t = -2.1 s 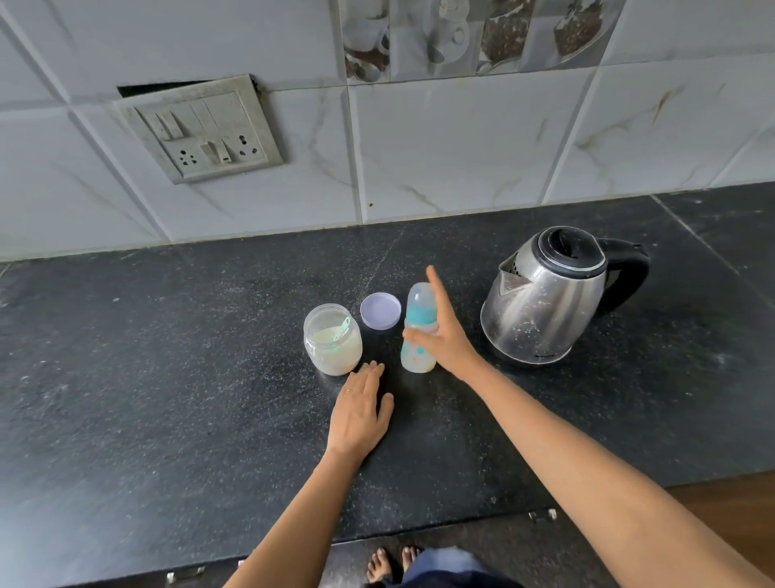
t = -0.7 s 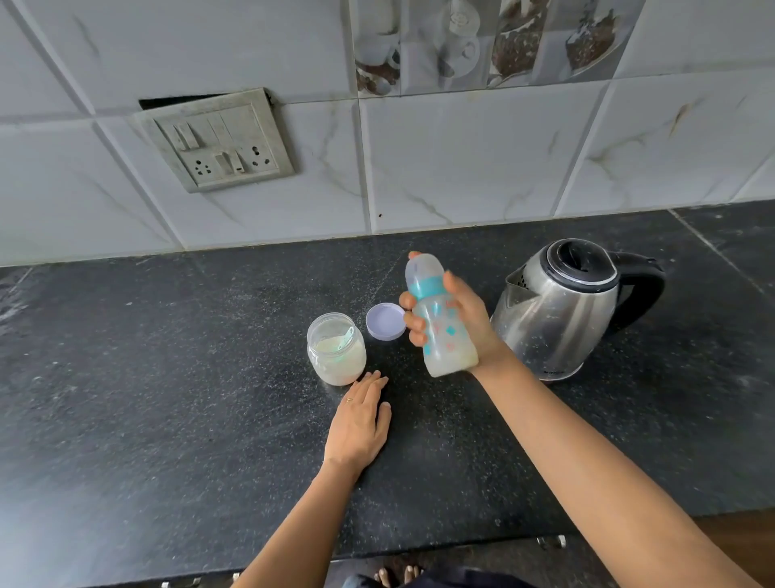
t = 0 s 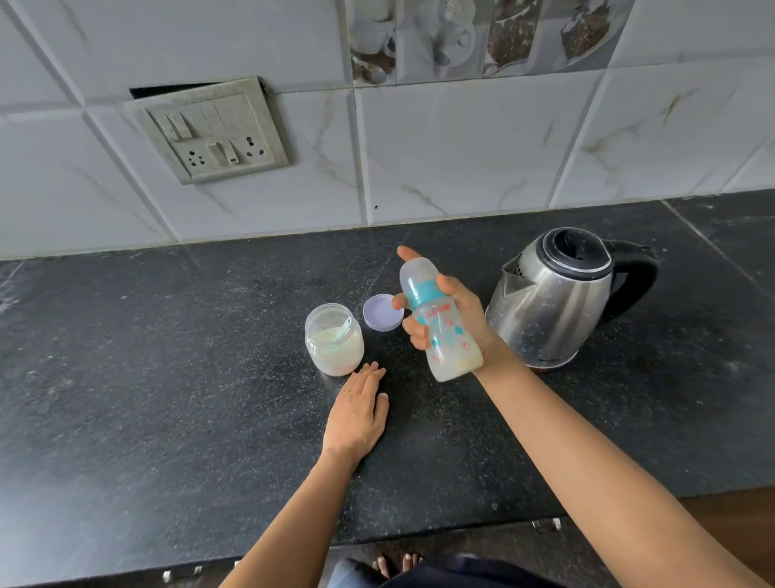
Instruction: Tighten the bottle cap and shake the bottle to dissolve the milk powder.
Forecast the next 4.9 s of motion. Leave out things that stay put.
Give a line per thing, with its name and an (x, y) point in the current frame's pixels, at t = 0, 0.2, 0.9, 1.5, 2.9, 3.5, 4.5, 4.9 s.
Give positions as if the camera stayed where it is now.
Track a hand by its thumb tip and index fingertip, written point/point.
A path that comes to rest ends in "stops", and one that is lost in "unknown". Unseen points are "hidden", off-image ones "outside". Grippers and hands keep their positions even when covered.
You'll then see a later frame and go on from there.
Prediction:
baby bottle with teal collar: (440, 323) (441, 293) (453, 288) (444, 322) (438, 330) (455, 297) (438, 327) (428, 342)
right hand: (426, 278)/(396, 255) (439, 255)/(416, 260) (458, 247)/(437, 257) (435, 279)/(426, 271) (433, 285)/(421, 276) (463, 255)/(446, 259) (432, 282)/(423, 263) (417, 295)/(406, 276)

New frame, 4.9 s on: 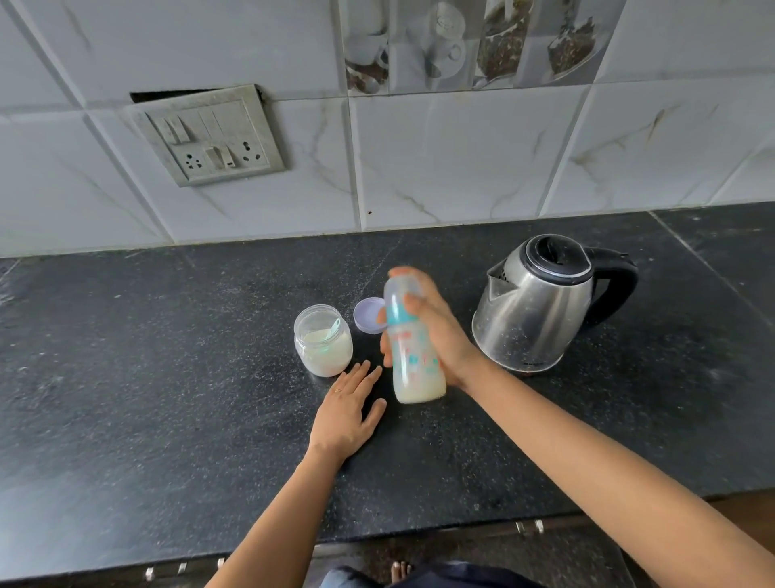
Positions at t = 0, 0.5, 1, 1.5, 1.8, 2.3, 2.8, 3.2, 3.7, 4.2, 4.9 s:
baby bottle with teal collar: (412, 342) (437, 310) (441, 302) (422, 333) (433, 302) (418, 339) (414, 322) (419, 331) (431, 314) (435, 304) (446, 295)
right hand: (401, 296)/(391, 277) (441, 263)/(427, 264) (448, 259)/(434, 263) (426, 285)/(411, 284) (443, 259)/(425, 264) (412, 290)/(402, 286) (420, 285)/(408, 265) (416, 282)/(392, 267) (427, 271)/(402, 270) (439, 266)/(411, 272) (456, 258)/(424, 261)

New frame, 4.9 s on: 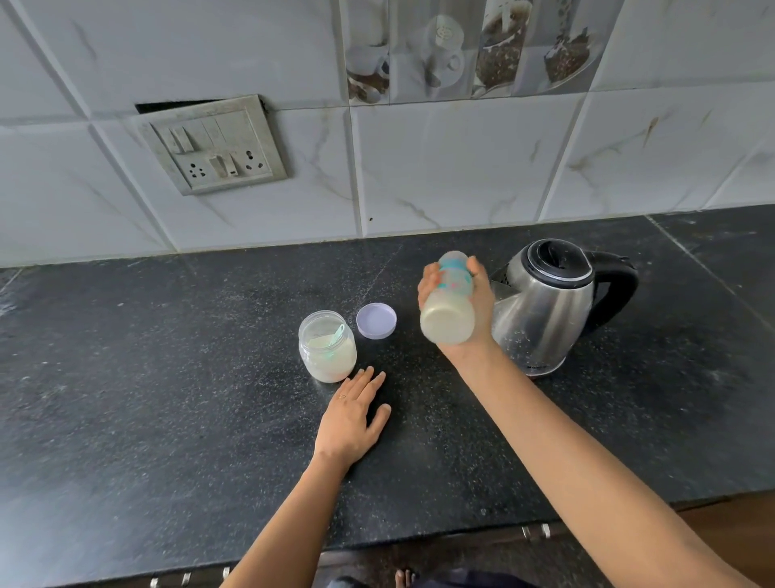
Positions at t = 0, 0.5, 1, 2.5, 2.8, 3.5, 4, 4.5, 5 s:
baby bottle with teal collar: (451, 299) (429, 343) (438, 296) (431, 301) (436, 308) (436, 335) (438, 308) (442, 322) (436, 346)
right hand: (460, 263)/(428, 266) (416, 292)/(388, 270) (437, 254)/(406, 259) (436, 262)/(408, 262) (431, 263)/(401, 258) (422, 275)/(389, 263) (434, 268)/(407, 270) (433, 273)/(407, 268) (426, 290)/(398, 273)

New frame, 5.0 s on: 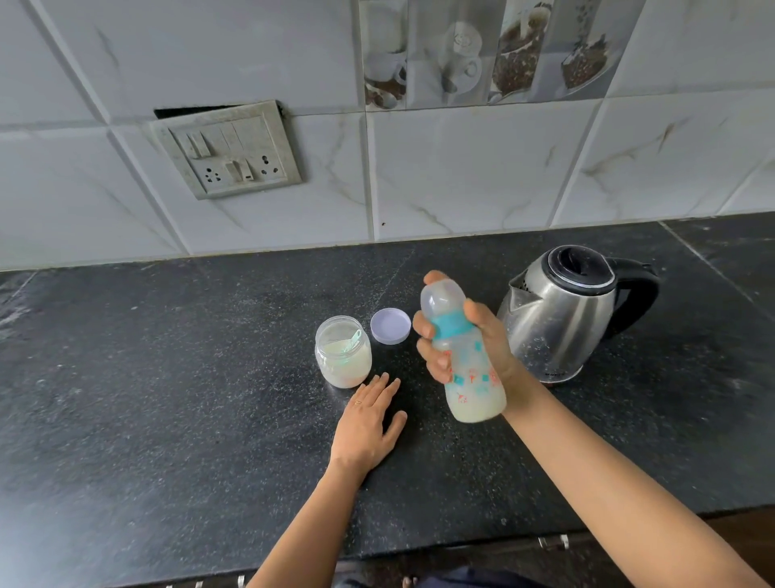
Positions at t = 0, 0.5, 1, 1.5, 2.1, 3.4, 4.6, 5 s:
baby bottle with teal collar: (461, 353) (463, 322) (461, 306) (447, 331) (447, 304) (448, 309) (444, 323) (450, 330)
right hand: (451, 297)/(422, 279) (463, 278)/(429, 276) (464, 265)/(432, 272) (434, 279)/(402, 271) (459, 268)/(430, 269) (447, 263)/(420, 270) (434, 272)/(406, 262) (445, 277)/(421, 266)

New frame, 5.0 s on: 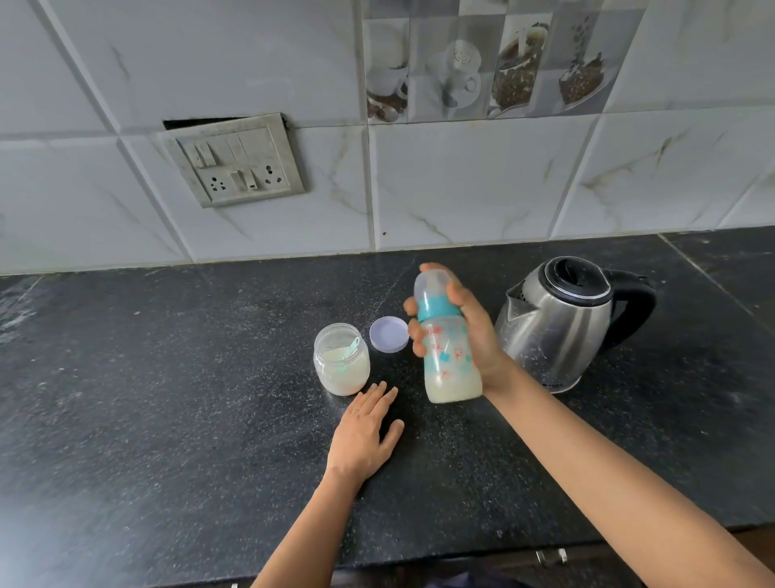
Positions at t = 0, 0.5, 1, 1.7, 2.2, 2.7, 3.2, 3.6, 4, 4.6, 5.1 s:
baby bottle with teal collar: (446, 338) (460, 309) (445, 336) (460, 312) (443, 326) (464, 304) (450, 334) (442, 344) (452, 324) (441, 345) (460, 301)
right hand: (441, 286)/(418, 274) (468, 262)/(441, 276) (440, 285)/(420, 273) (466, 262)/(440, 264) (441, 275)/(420, 274) (472, 261)/(444, 262) (451, 283)/(426, 279) (438, 293)/(423, 277) (455, 272)/(434, 274) (436, 290)/(419, 280) (472, 250)/(444, 264)

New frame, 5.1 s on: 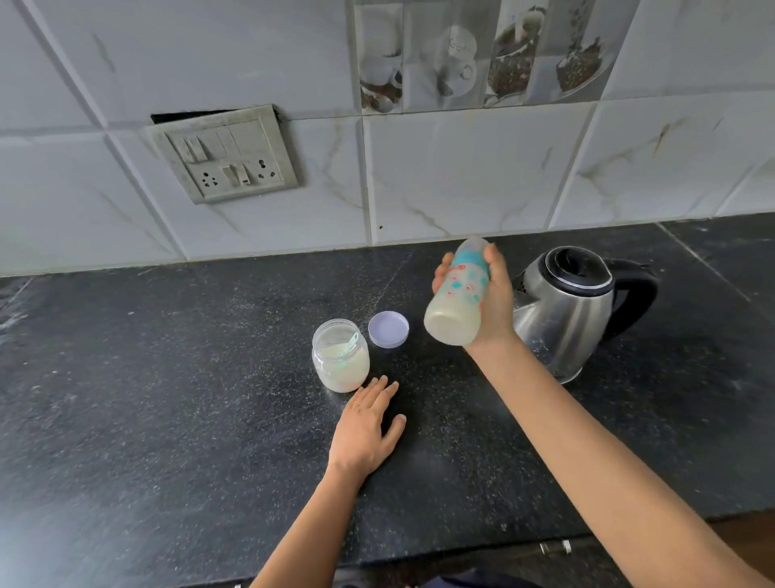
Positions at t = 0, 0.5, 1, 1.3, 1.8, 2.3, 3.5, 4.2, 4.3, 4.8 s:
baby bottle with teal collar: (460, 293) (443, 344) (464, 297) (453, 315) (450, 295) (429, 348) (450, 299) (438, 301) (426, 334) (448, 294)
right hand: (472, 241)/(443, 256) (438, 285)/(413, 274) (485, 244)/(451, 250) (454, 257)/(425, 251) (464, 243)/(435, 256) (426, 285)/(406, 276) (464, 243)/(431, 256) (451, 242)/(423, 251) (428, 267)/(408, 257) (467, 240)/(434, 254)

